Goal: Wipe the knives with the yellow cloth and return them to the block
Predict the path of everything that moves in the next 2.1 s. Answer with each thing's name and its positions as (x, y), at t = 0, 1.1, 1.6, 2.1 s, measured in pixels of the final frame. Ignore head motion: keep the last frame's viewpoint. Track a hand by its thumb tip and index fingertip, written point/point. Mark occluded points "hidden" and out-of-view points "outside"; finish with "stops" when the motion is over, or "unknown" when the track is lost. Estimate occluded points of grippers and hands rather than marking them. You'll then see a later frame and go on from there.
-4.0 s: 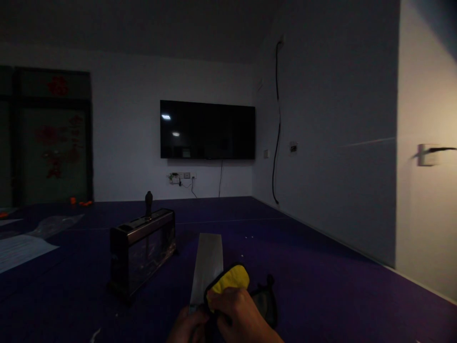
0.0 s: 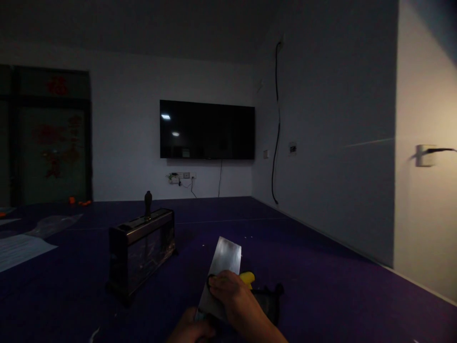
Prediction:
steel cleaver: (219, 272) (219, 271) (218, 273) (221, 292)
left hand: (213, 328)/(209, 327) (212, 329)/(210, 330) (216, 324)/(208, 329) (214, 339)/(211, 331)
right hand: (213, 293)/(203, 296) (211, 295)/(201, 297) (200, 316)/(199, 323) unknown

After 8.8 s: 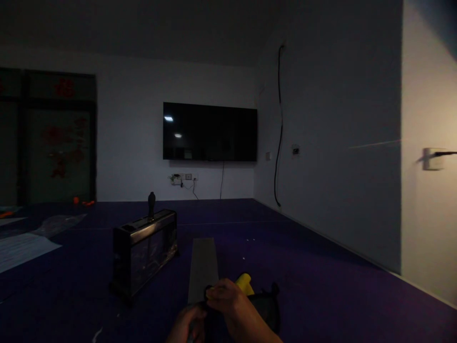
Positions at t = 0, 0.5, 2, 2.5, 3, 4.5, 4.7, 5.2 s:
yellow and dark gray cloth: (248, 291) (251, 289) (252, 306) (270, 299) (250, 289) (255, 290) stops
right hand: (210, 302)/(200, 309) (219, 292)/(207, 293) (255, 270)/(240, 254) (236, 280)/(220, 273) (214, 302)/(207, 305) (225, 296)/(215, 298) (227, 293)/(215, 293) (228, 298)/(213, 300)

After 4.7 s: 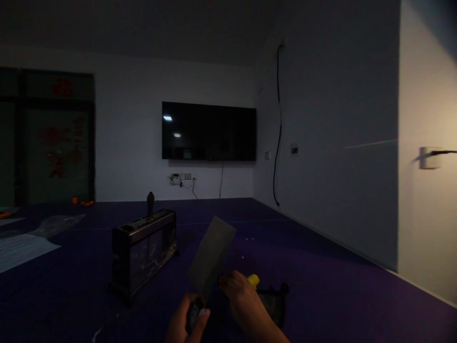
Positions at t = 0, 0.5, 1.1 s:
right hand: (227, 292)/(215, 292) (227, 297)/(212, 299) (223, 322)/(209, 314)

